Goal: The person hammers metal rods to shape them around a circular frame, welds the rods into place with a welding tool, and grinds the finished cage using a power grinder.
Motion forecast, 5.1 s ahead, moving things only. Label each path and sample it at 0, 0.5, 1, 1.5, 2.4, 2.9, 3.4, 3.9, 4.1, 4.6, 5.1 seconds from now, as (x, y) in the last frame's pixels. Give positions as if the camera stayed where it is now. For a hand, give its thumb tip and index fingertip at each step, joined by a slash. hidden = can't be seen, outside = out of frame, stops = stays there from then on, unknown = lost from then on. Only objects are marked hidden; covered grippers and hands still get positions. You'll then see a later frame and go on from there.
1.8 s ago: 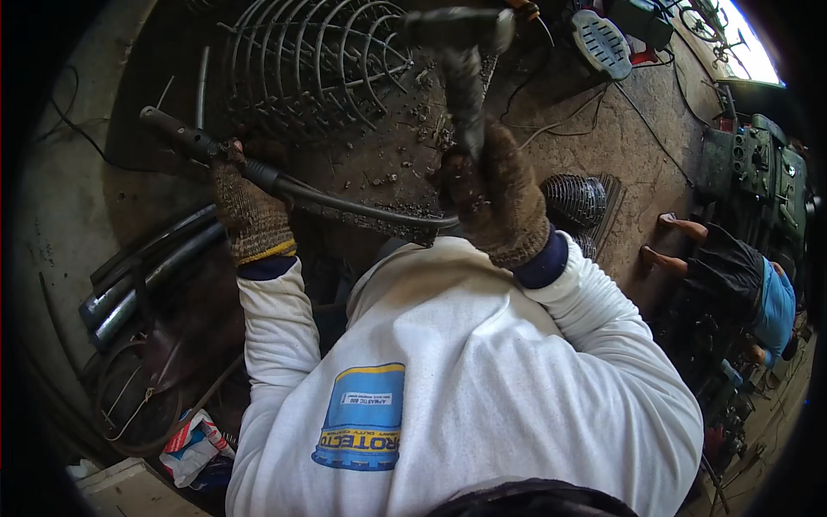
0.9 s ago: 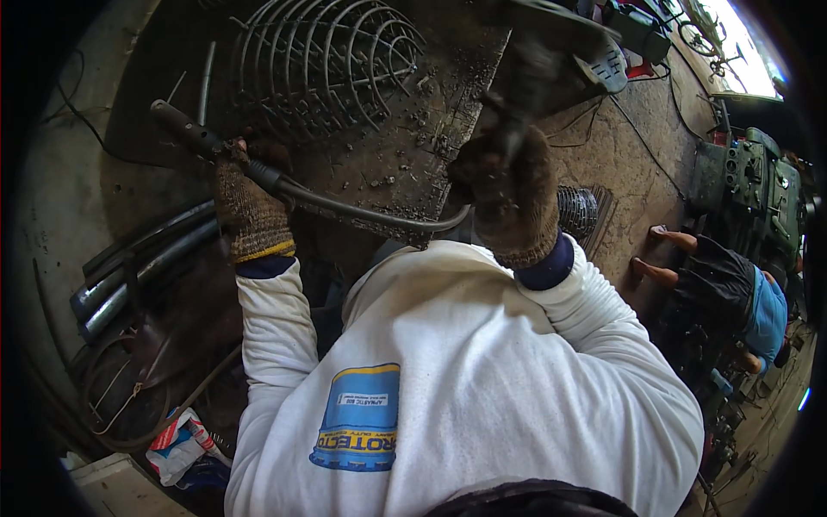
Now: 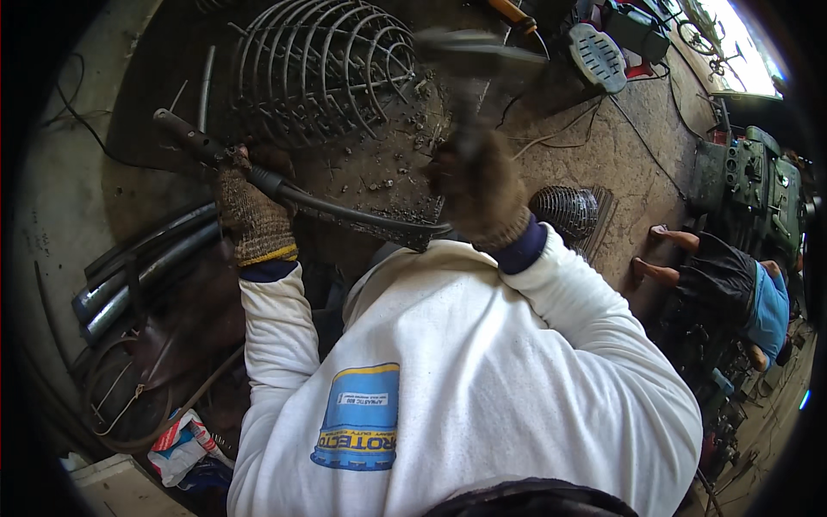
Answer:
metal ball-peen hammer: (468, 90) (449, 31) (446, 51) stops
welding electrode holder with cable: (220, 154) (206, 185) (287, 193) (367, 198) (328, 240) (384, 250) (382, 219) (378, 217) (380, 211) (368, 207) (356, 213)
thin loose welding rod: hidden hidden (365, 174) (416, 185) (458, 42) (452, 37) (434, 49) (411, 66) (408, 69) stops
left hand: (228, 154)/(242, 147) (228, 172)/(237, 172) (402, 199)/(342, 174) (469, 193)/(419, 182) (412, 225)/(380, 217) (448, 231)/(420, 226) (464, 218)/(427, 203) (459, 215)/(420, 202) (457, 208)/(417, 195) (437, 211)/(406, 199) (431, 215)/(392, 195)
right hand: (442, 147)/(433, 132) (456, 66)/(463, 46) (455, 200)/(419, 183) (493, 215)/(466, 223) (530, 53)/(499, 30) (518, 40)/(482, 22) (493, 51)/(457, 38) (492, 79)/(460, 62) (491, 77)/(455, 58) (490, 81)/(451, 63) (493, 83)/(461, 67)

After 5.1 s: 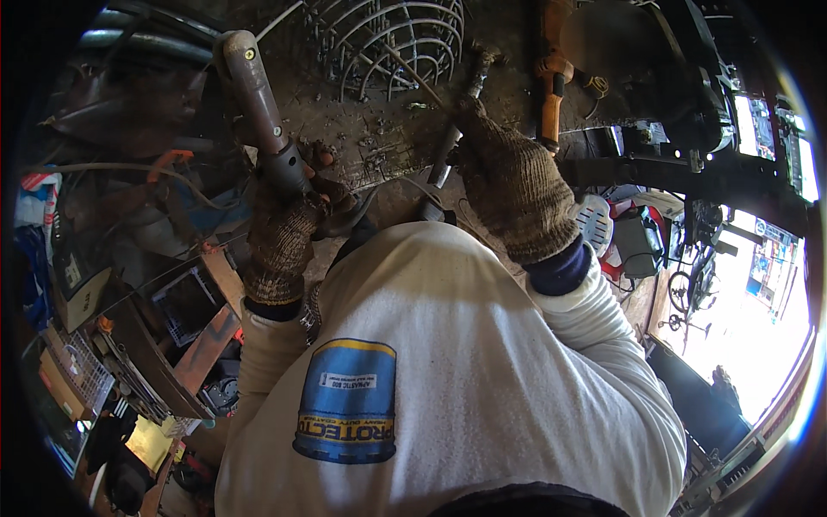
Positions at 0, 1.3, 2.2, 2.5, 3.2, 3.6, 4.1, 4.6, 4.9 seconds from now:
metal ball-peen hammer: (470, 94) (470, 94) (470, 94) (470, 94) (470, 94) (470, 94) (468, 106) (485, 142) (357, 147)
welding electrode holder with cable: (271, 142) (297, 158) (285, 177) (282, 179) (266, 172) (237, 156) (189, 97) (265, 51) (245, 64)
thin loose welding rod: (419, 80) (412, 95) (413, 90) (411, 87) (410, 86) (346, 163) (295, 203) (312, 175) (311, 171)
left hand: (316, 198)/(309, 157) (309, 235)/(302, 187) (305, 243)/(292, 191) (310, 243)/(298, 199) (309, 239)/(297, 203) (302, 231)/(298, 175) (226, 136)/(230, 109) (278, 89)/(294, 70) (270, 96)/(274, 75)
right hand: (468, 153)/(458, 119) (448, 171)/(441, 130) (461, 157)/(454, 119) (459, 155)/(453, 116) (462, 160)/(454, 119) (420, 215)/(404, 171) (450, 112)/(483, 97) (454, 199)/(472, 170) (376, 218)/(399, 157)

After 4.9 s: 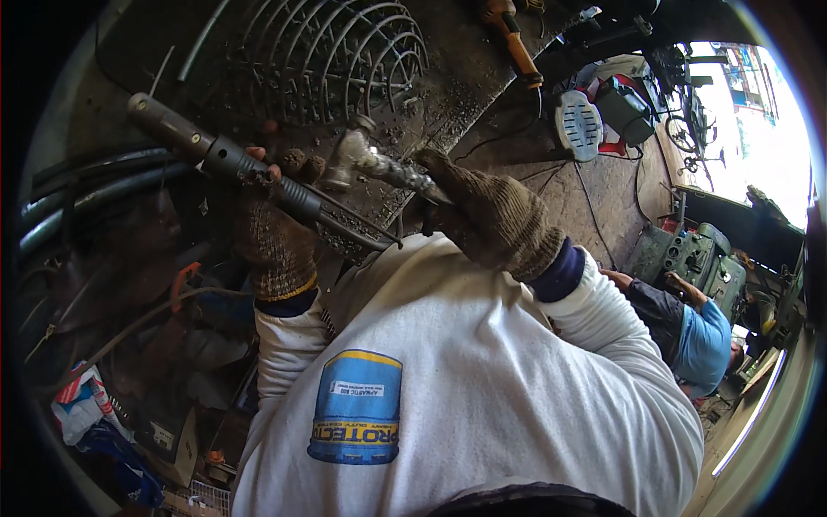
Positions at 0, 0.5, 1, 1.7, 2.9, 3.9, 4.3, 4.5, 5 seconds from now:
metal ball-peen hammer: (385, 168) (367, 190) (357, 179) (364, 216) (344, 229) (358, 196) (366, 186) (397, 143) (378, 173)
thin loose welding rod: (351, 212) (349, 219) (344, 220) (354, 230) (329, 220) (341, 223) stops
right hand: (437, 219)/(426, 157) (430, 221)/(411, 171) (421, 216)/(409, 182) (439, 238)/(417, 193) (432, 241)/(405, 202) (424, 232)/(413, 200) (427, 223)/(416, 191) (431, 215)/(415, 191) (425, 214)/(416, 190)

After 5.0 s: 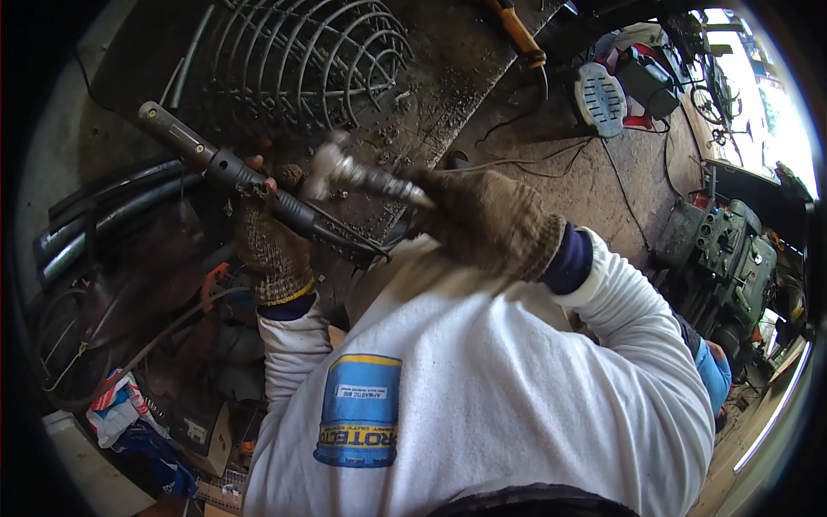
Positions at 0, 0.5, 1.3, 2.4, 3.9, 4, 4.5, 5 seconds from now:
metal ball-peen hammer: (368, 180) (344, 220) (385, 149) (534, 77) stops
welding electrode holder with cable: (221, 165) (221, 162) (221, 164) (223, 253) (370, 238) (379, 179) (537, 38) (617, 113)
thin loose welding rod: (340, 225) (350, 236) (339, 225) (379, 231) (505, 1) outside hidden hidden
left hand: (272, 179)/(247, 160) (253, 185)/(255, 160) (275, 181)/(247, 161) (328, 240)/(276, 234) (411, 265)/(427, 209) (424, 233)/(443, 175) (580, 159)/(570, 110) (620, 192)/(624, 175)
right hand: (424, 217)/(414, 191) (422, 225)/(410, 200) (429, 204)/(417, 175) (445, 230)/(419, 213) (542, 83)/(527, 58) (538, 62)/(526, 48) (629, 179)/(636, 127) (615, 126)/(616, 128)

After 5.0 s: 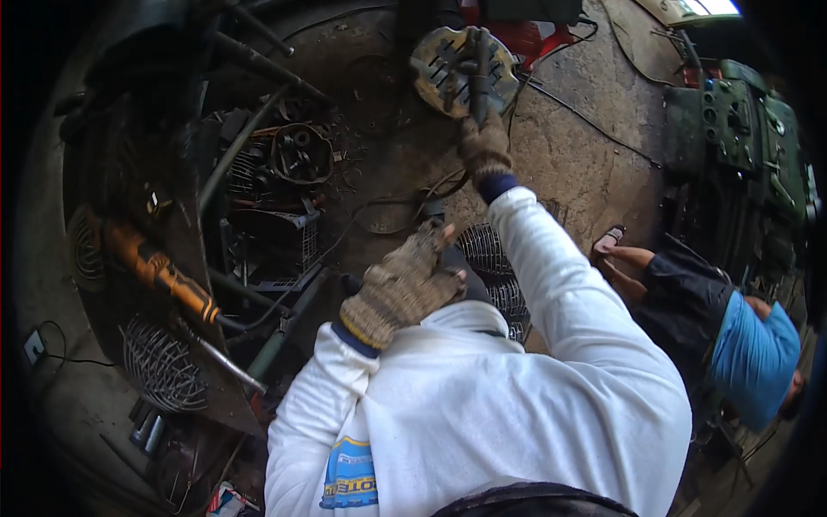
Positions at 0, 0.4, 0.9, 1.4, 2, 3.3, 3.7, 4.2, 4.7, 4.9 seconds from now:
metal ball-peen hammer: (217, 354) (217, 354) (217, 354) (194, 327) (197, 325) (137, 326) (131, 353) (132, 346) (132, 349) (167, 397)
welding electrode holder with cable: (482, 80) (480, 56) (456, 71) (467, 69) stops
curved metal rod cage: (164, 366) (164, 366) (164, 366) (183, 313) (145, 328) (188, 345) (210, 367) (212, 357) (214, 356) (216, 351)
left hand: (451, 275)/(450, 245) (382, 299)/(364, 269) (223, 418)/(210, 396) (137, 363)/(138, 350) (136, 396)/(116, 394) (187, 473)/(166, 439) (171, 445)/(168, 427) (179, 428)/(175, 406) (176, 421)/(179, 405) (183, 419)/(180, 407)
right hand: (467, 119)/(480, 113) (477, 77)/(498, 72) (429, 76)/(451, 55) (232, 355)/(205, 316) (223, 342)/(213, 313) (168, 346)/(162, 322) (162, 364)/(156, 343) (160, 360)/(161, 341) (163, 364)/(164, 339) (198, 406)/(193, 383)

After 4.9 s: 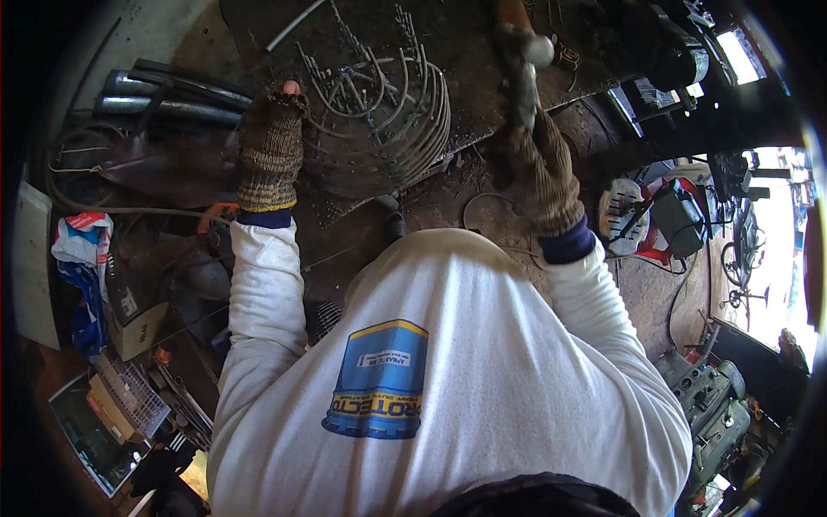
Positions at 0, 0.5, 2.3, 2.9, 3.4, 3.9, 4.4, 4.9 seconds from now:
metal ball-peen hammer: (523, 84) (414, 212) (486, 43) (395, 147) (435, 124) (393, 183) (386, 172) (438, 144)
curved metal rod cage: (375, 125) (376, 127) (395, 115) (373, 114) (368, 90) (373, 98) (364, 95) (371, 107)
left hand: (291, 96)/(291, 91) (298, 89)/(297, 86) (289, 135)/(284, 115) (265, 85)/(264, 70) (261, 62)/(260, 51) (269, 47)/(277, 57) (257, 53)/(266, 60) (285, 109)/(285, 89)
right hand: (513, 126)/(499, 114) (466, 220)/(450, 150) (465, 70)/(463, 59) (459, 199)/(439, 115) (471, 175)/(448, 104) (454, 179)/(436, 120) (448, 202)/(425, 120) (465, 174)/(459, 124)

